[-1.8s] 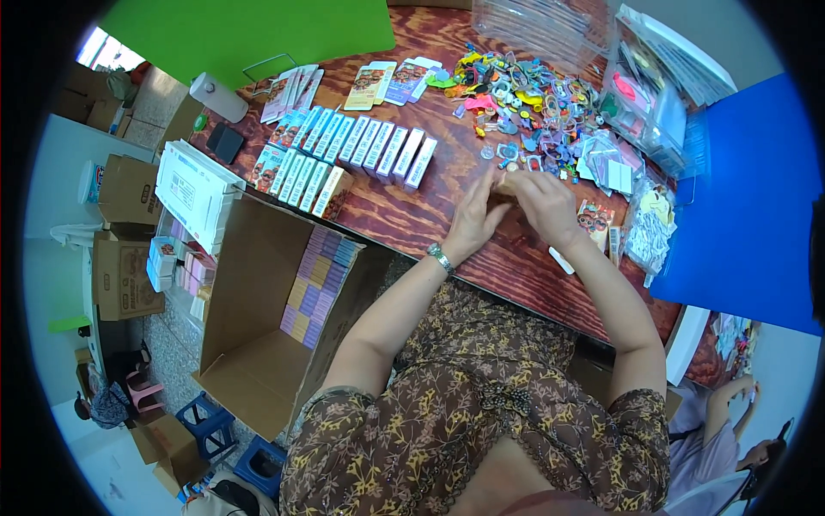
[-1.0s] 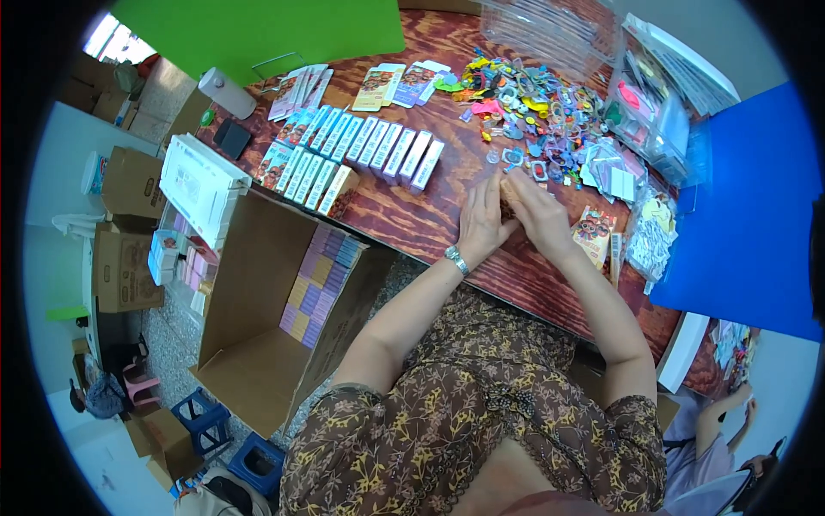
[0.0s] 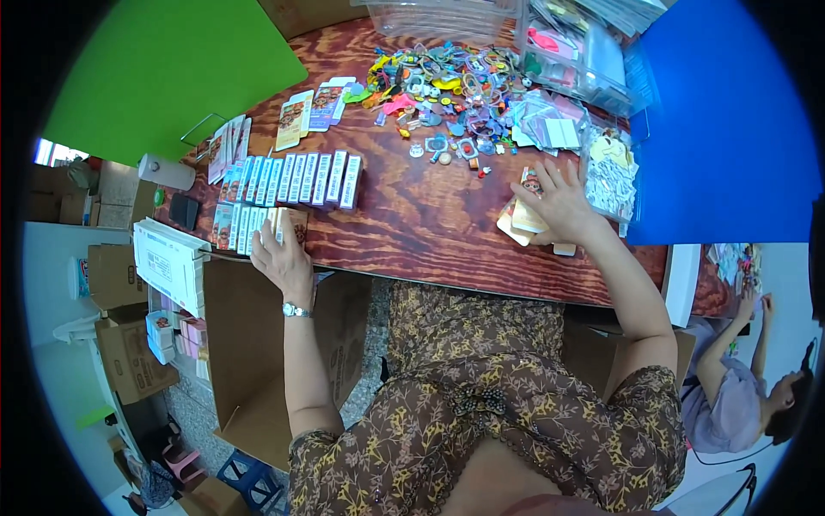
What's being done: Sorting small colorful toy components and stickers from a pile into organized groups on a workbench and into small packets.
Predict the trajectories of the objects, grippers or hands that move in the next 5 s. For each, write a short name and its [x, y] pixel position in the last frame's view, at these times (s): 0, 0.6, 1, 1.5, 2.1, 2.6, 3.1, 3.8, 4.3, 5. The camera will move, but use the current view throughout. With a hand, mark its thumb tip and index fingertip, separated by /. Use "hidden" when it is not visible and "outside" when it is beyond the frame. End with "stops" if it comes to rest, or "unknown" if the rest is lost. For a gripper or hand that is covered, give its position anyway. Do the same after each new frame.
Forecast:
small orange printed carton: [531, 206] [520, 197] [497, 165] [456, 198] [446, 203] [449, 200] [442, 199] [435, 201] [434, 198] [433, 190]
flat card packet: hidden hidden hidden hidden hidden [453, 181] [450, 187] [437, 192] [444, 195] [444, 185]
left hand: [288, 239]/[278, 213] [404, 229]/[403, 204] [496, 224]/[459, 168] [475, 219]/[445, 186] [471, 221]/[435, 187] [478, 217]/[439, 184] [470, 218]/[430, 180] [462, 217]/[425, 182] [463, 214]/[422, 183] [464, 212]/[423, 175]
right hand: [539, 244]/[517, 180] [528, 222]/[512, 182] [515, 172]/[505, 152] [513, 158]/[504, 140] [556, 133]/[543, 113] [484, 176]/[481, 164] [482, 187]/[475, 177] [459, 188]/[449, 178] [431, 154]/[428, 130] [430, 158]/[432, 141]

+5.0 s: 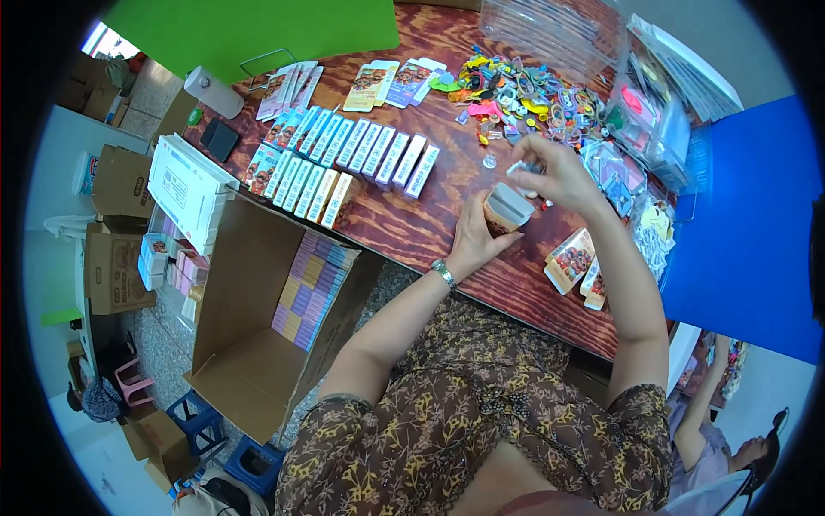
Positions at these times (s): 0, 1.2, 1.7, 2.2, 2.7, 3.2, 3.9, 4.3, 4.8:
small orange printed carton: [507, 210] [489, 209] [489, 209] [511, 214] [502, 216] [505, 209] [511, 208] [525, 218] [510, 221]
small pale yellow sticker: hidden [646, 214] [631, 232] [596, 207] hidden hidden hidden hidden hidden
left hand: [519, 237]/[493, 189] [506, 231]/[481, 189] [505, 231]/[481, 188] [517, 234]/[499, 191] [513, 236]/[486, 188] [510, 236]/[489, 194] [512, 228]/[502, 193] [517, 232]/[517, 212] [491, 230]/[494, 214]
right hand: [513, 178]/[519, 162] [642, 219]/[650, 227] [626, 241]/[631, 227] [590, 216]/[594, 210] [523, 225]/[523, 208] [519, 229]/[518, 211] [539, 219]/[530, 205] [543, 228]/[539, 198] [529, 228]/[526, 216]

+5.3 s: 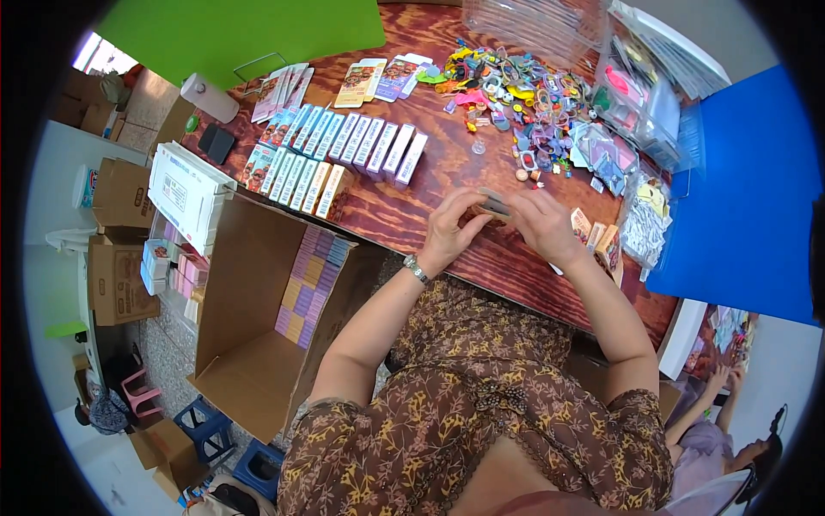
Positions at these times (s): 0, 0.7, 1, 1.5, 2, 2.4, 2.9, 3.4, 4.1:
small orange printed carton: [494, 206] [490, 206] [485, 206] [487, 209] [436, 197] [349, 194] stops
small orange printed carton: [579, 226] [579, 226] [579, 226] [579, 226] [579, 226] [579, 226] [540, 229] [521, 231] [519, 210]
flat card packet: hidden hidden hidden hidden hidden hidden [624, 179] [606, 160] [547, 187]
left hand: [487, 219]/[482, 197] [488, 217]/[474, 192] [488, 218]/[475, 191] [487, 220]/[487, 199] [430, 215]/[432, 188] [347, 195]/[342, 172] [510, 264]/[500, 193] [521, 252]/[513, 203] [523, 225]/[504, 189]
right hand: [514, 211]/[509, 196] [505, 209]/[501, 197] [502, 216]/[496, 207] [507, 225]/[497, 197] [561, 212]/[562, 179] [575, 244]/[569, 210] [520, 263]/[529, 203] [600, 179]/[606, 146] [569, 200]/[572, 182]

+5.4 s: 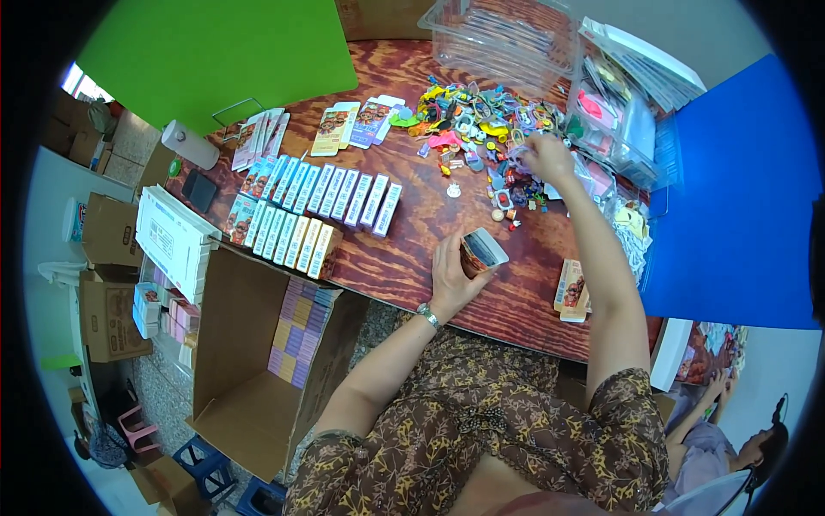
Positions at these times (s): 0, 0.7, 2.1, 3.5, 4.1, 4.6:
purple toy charm: [521, 154] [540, 182] [537, 190] [493, 236] hidden hidden
right hand: [530, 153]/[533, 147] [548, 175]/[549, 166] [546, 180]/[544, 174] [509, 230]/[506, 221] [511, 253]/[502, 239] [633, 221]/[635, 214]

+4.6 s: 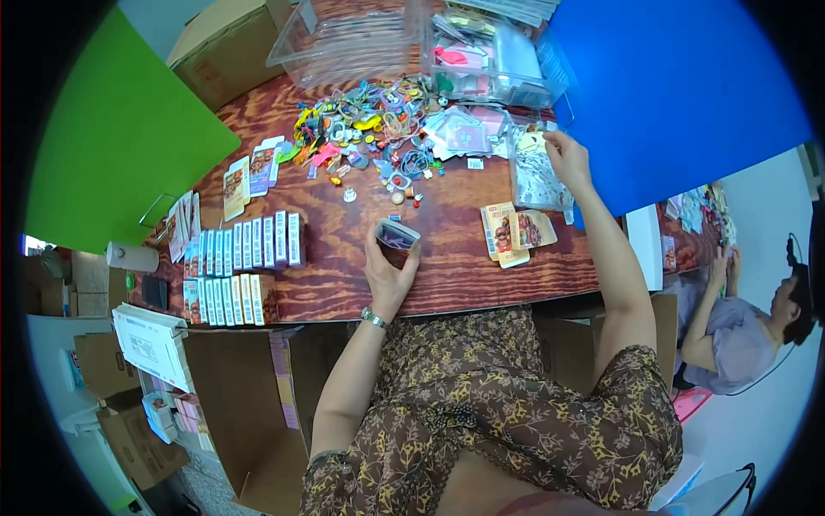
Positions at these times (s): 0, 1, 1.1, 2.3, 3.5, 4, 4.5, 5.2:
small orange printed carton: [396, 241] [391, 246] [391, 246] [405, 237] [402, 226] [383, 242] [380, 241] [389, 242]
small yellow and white stickers: hidden [526, 181] [524, 184] [536, 144] [396, 227] [379, 242] hidden hidden
left hand: [417, 248]/[378, 223] [414, 251]/[371, 225] [414, 251]/[371, 225] [419, 247]/[382, 216] [419, 245]/[372, 217] [402, 248]/[359, 229] [406, 250]/[364, 229] [404, 256]/[368, 238]
right hand: [540, 143]/[539, 136] [522, 187]/[522, 173] [521, 190]/[520, 176] [535, 150]/[536, 147] [418, 254]/[409, 247] [422, 278]/[424, 262] [393, 241]/[380, 236] [411, 240]/[411, 217]

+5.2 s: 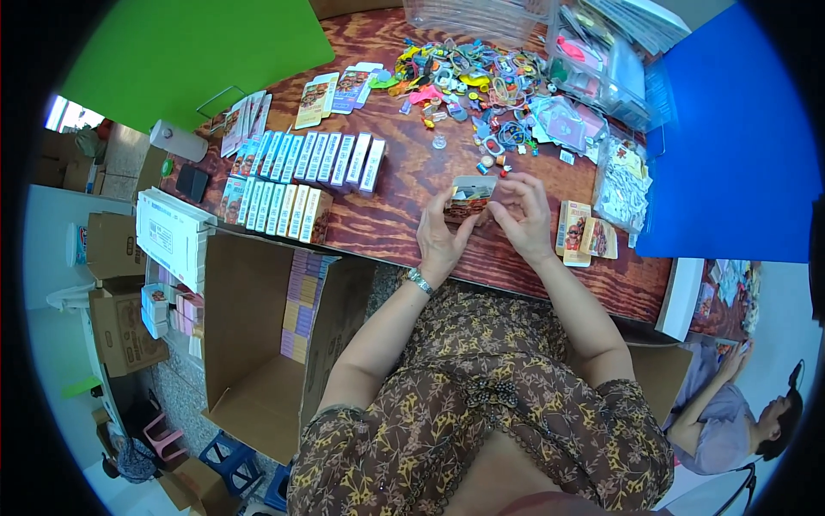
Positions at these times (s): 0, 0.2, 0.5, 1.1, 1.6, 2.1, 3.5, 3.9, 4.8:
small orange printed carton: [469, 200] [469, 199] [472, 203] [466, 206] [459, 208] [465, 212] [349, 232] [342, 220] [342, 220]
small orange printed carton: [598, 239] [598, 239] [598, 239] [598, 239] [598, 239] [598, 239] [582, 237] [584, 220] [489, 209]
left hand: [474, 219]/[448, 189] [469, 220]/[448, 191] [457, 214]/[455, 200] [458, 215]/[451, 202] [458, 217]/[443, 194] [463, 217]/[459, 193] [348, 227]/[347, 199] [407, 226]/[401, 207] [498, 232]/[479, 186]
right hand: [491, 206]/[499, 184] [487, 208]/[492, 189] [489, 211]/[485, 200] [487, 205]/[480, 194] [473, 211]/[472, 201] [479, 226]/[470, 212] [592, 261]/[578, 218] [585, 241]/[577, 196] [562, 138]/[572, 114]

